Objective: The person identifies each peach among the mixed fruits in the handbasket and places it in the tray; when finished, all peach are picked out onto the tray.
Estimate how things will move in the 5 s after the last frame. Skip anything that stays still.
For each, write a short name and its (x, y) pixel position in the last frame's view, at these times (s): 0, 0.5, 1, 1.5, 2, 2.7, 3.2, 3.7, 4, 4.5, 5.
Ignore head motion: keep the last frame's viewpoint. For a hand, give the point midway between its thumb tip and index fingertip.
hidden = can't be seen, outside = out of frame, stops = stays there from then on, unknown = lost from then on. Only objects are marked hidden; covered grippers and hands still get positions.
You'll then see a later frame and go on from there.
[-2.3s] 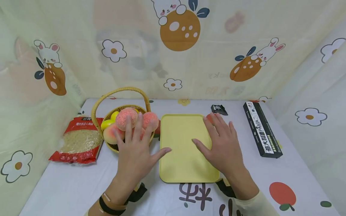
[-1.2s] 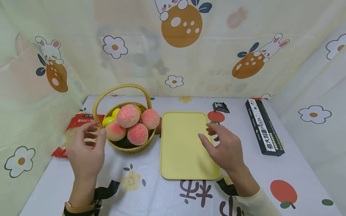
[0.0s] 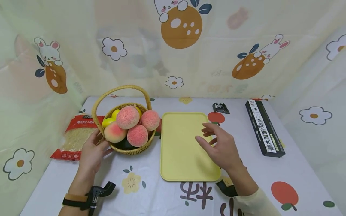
right hand: (204, 130) (193, 126) (177, 124) (164, 121) (156, 119) (153, 116) (152, 117) (153, 118) (153, 118) stops

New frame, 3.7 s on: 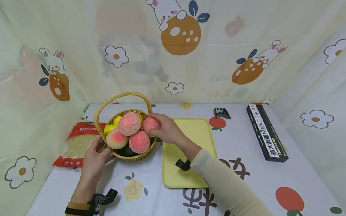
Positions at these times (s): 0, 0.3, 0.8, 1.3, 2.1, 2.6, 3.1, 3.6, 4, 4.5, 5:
pink fuzzy peach: (151, 126) (151, 126) (152, 127) (155, 127) (170, 126) (180, 125) (178, 124) (174, 124) (174, 124) (171, 125) (170, 125)
right hand: (154, 122) (154, 123) (155, 123) (157, 123) (173, 121) (183, 119) (181, 118) (177, 118) (176, 118) (174, 121) (173, 121)

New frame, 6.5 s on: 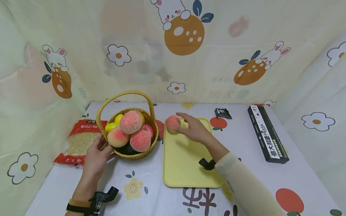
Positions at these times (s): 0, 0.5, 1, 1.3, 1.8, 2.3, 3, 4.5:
right hand: (181, 120) (186, 125) (184, 136) (182, 139) (173, 133) (163, 129) (149, 124) (129, 123)

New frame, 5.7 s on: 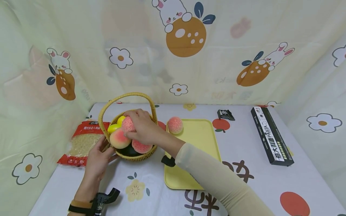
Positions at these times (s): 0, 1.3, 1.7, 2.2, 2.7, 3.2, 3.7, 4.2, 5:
pink fuzzy peach: (132, 124) (151, 126) (163, 126) (177, 126) (191, 123) stops
right hand: (132, 123) (152, 124) (164, 123) (178, 124) (193, 119) (195, 117) stops

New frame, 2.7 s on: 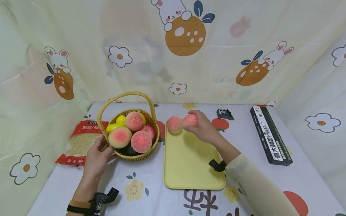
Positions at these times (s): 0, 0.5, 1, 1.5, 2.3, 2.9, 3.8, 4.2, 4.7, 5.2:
right hand: (192, 119) (194, 117) (195, 118) (195, 119) (195, 119) (197, 116) (196, 121) (190, 127) (173, 135) (154, 139)

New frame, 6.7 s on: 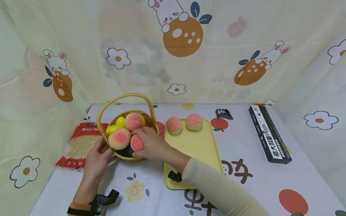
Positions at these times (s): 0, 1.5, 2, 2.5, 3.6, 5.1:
pink fuzzy peach: (140, 142) (145, 141) (156, 137) (172, 131) (173, 141) (172, 145)
right hand: (140, 143) (146, 140) (158, 136) (172, 130) (173, 140) (177, 136)

